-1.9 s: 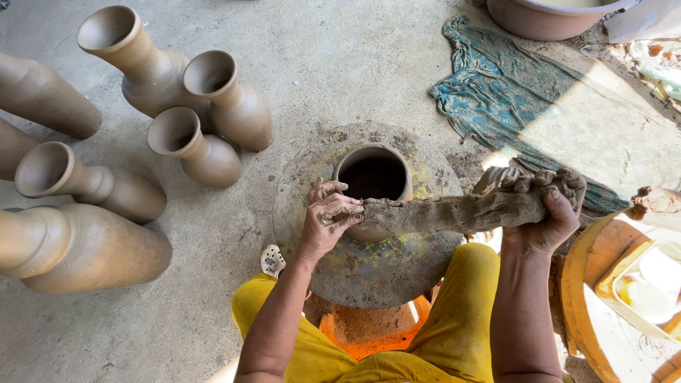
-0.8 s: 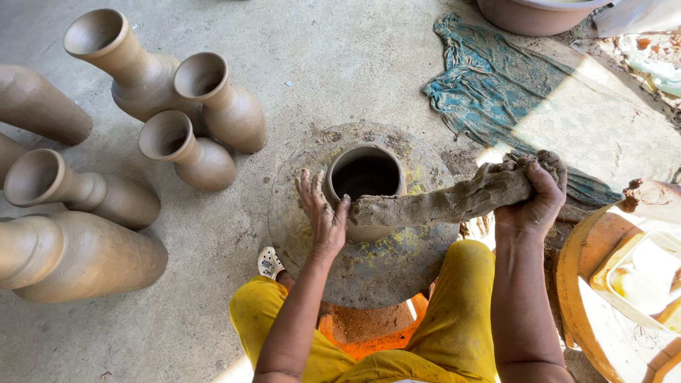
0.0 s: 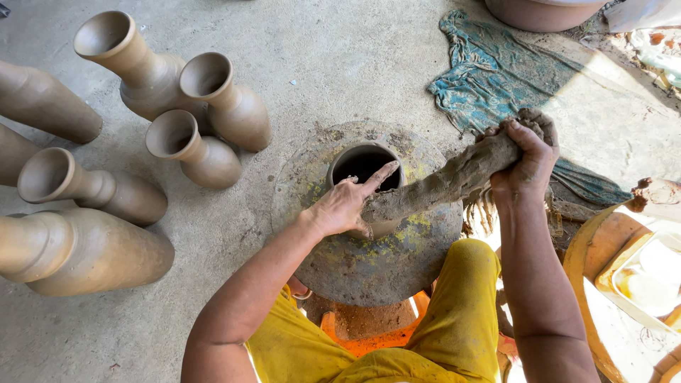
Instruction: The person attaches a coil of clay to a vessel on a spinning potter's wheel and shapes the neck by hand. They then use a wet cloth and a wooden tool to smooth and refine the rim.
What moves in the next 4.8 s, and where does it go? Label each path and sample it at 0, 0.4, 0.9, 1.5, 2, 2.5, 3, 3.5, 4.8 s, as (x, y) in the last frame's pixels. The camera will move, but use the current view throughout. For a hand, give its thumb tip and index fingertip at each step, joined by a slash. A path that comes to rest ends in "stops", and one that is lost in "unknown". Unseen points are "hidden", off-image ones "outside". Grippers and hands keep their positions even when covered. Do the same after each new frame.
thick clay coil: (452, 179) (453, 164) (447, 142) (439, 128) (434, 146) (431, 167) (427, 178) (416, 179) (403, 189)
left hand: (369, 238)/(385, 169) (380, 228)/(392, 162) (391, 219)/(390, 151) (408, 210)/(392, 141) (325, 210)/(294, 203) (303, 230)/(280, 220) (376, 235)/(397, 166) (367, 232)/(390, 172) (366, 232)/(388, 167)
right hand: (511, 128)/(521, 114) (499, 108)/(515, 97) (483, 86)/(495, 78) (467, 73)/(477, 68) (482, 71)/(494, 67) (482, 100)/(497, 99) (470, 141)/(486, 120) (444, 162)/(468, 123) (416, 192)/(438, 159)

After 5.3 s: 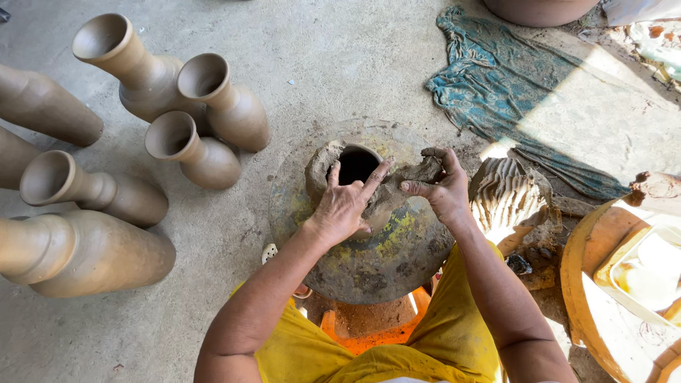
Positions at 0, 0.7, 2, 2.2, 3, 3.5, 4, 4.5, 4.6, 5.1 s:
thick clay coil: (394, 186) (394, 180) (384, 188) (384, 188) (382, 183) (382, 177) hidden hidden hidden hidden
left hand: (371, 228)/(382, 162) (367, 195)/(381, 151) (366, 225)/(375, 155) (364, 216)/(375, 158) (368, 226)/(376, 148) (379, 218)/(378, 145) (363, 203)/(374, 143) (370, 212)/(374, 145) (373, 217)/(379, 142) (371, 215)/(384, 147)
right hand: (404, 185)/(423, 154) (398, 172)/(413, 140) (401, 174)/(400, 161) (397, 170)/(394, 160) (396, 162)/(393, 141) (414, 194)/(430, 177) (409, 210)/(430, 195) (425, 191)/(443, 180) (421, 192)/(439, 180) (430, 180)/(448, 169)

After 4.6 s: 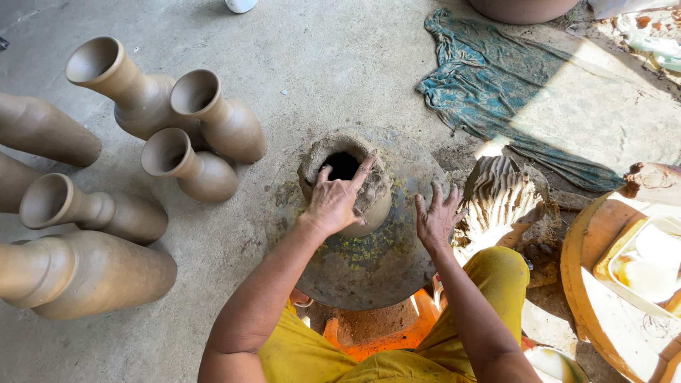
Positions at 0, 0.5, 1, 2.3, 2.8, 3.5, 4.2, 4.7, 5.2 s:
left hand: (369, 225)/(370, 150) (367, 222)/(376, 154) (373, 218)/(368, 155) (380, 236)/(381, 147) (391, 220)/(377, 145) (400, 197)/(379, 140) (376, 201)/(353, 184) (382, 177)/(357, 175) (348, 211)/(335, 191)
right hand: (417, 196)/(435, 183) (426, 184)/(444, 172) (419, 208)/(440, 196) (421, 210)/(444, 202) (425, 195)/(450, 184) (419, 203)/(445, 187) (389, 176)/(391, 171) (385, 217)/(385, 205) (397, 222)/(388, 214)

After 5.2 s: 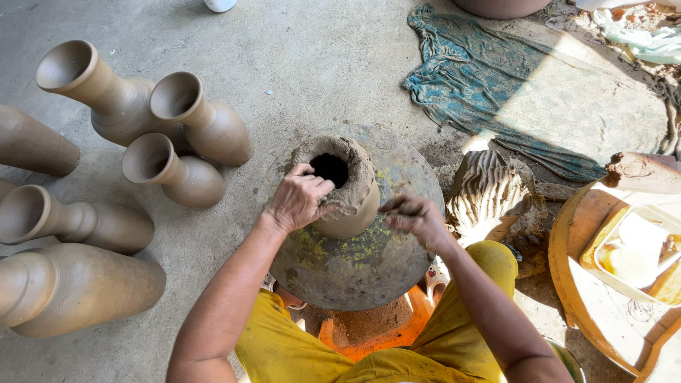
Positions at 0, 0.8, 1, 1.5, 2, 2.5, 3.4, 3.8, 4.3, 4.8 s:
left hand: (342, 207)/(328, 188) (370, 183)/(345, 185) (370, 192)/(344, 179) (349, 206)/(331, 198) (366, 189)/(346, 196) (346, 225)/(336, 191) (377, 189)/(352, 186) (345, 224)/(339, 188) (362, 198)/(344, 191) (371, 183)/(352, 188)
right hand: (391, 217)/(382, 209) (360, 233)/(363, 224) (340, 283)/(343, 292) (380, 179)/(380, 166) (369, 225)/(371, 213) (389, 210)/(391, 205) (358, 245)/(363, 229) (387, 248)/(374, 252) (400, 182)/(394, 166) (380, 211)/(386, 192)

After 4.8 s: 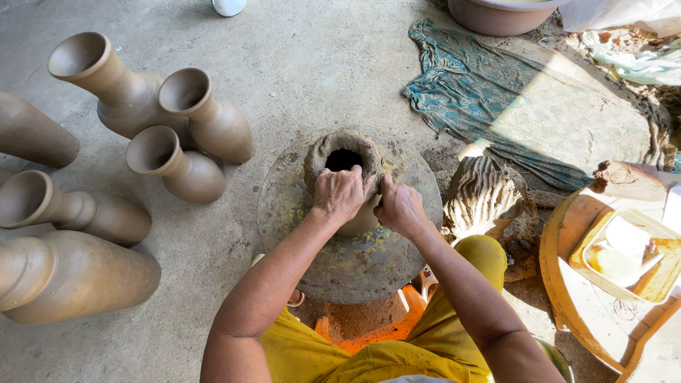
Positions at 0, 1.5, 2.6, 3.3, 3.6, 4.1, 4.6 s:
left hand: (375, 177)/(356, 182) (302, 238)/(301, 227) (345, 143)/(314, 100) (334, 135)/(337, 121) (336, 147)/(353, 109) (346, 144)/(367, 111) (338, 149)/(364, 115)
right hand: (382, 206)/(388, 187) (552, 180)/(547, 170) (405, 158)/(413, 145) (385, 233)/(407, 206) (385, 252)/(402, 228) (353, 292)/(373, 288) (383, 242)/(395, 223)

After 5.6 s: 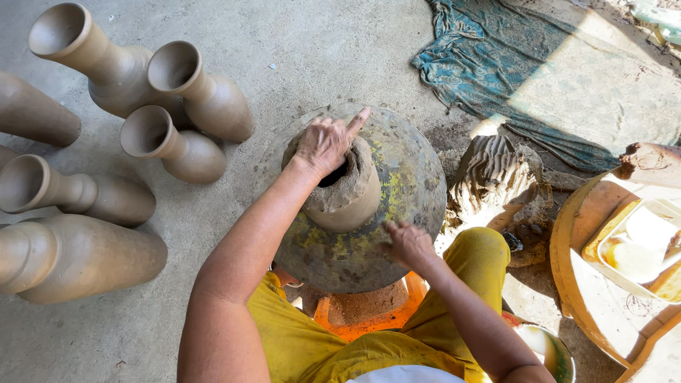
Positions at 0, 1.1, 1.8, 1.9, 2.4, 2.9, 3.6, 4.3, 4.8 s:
left hand: (336, 142)/(368, 106) (331, 139)/(362, 102) (331, 132)/(361, 91) (333, 123)/(362, 86) (338, 127)/(366, 94) (335, 128)/(356, 87) (338, 134)/(360, 88) (334, 122)/(360, 75) (330, 138)/(346, 90)
right hand: (385, 240)/(389, 228) (378, 261)/(390, 244) (385, 232)/(395, 202) (385, 245)/(394, 223) (367, 273)/(374, 254) (382, 232)/(387, 211) (364, 274)/(373, 256) (384, 249)/(388, 225) (373, 266)/(381, 250)

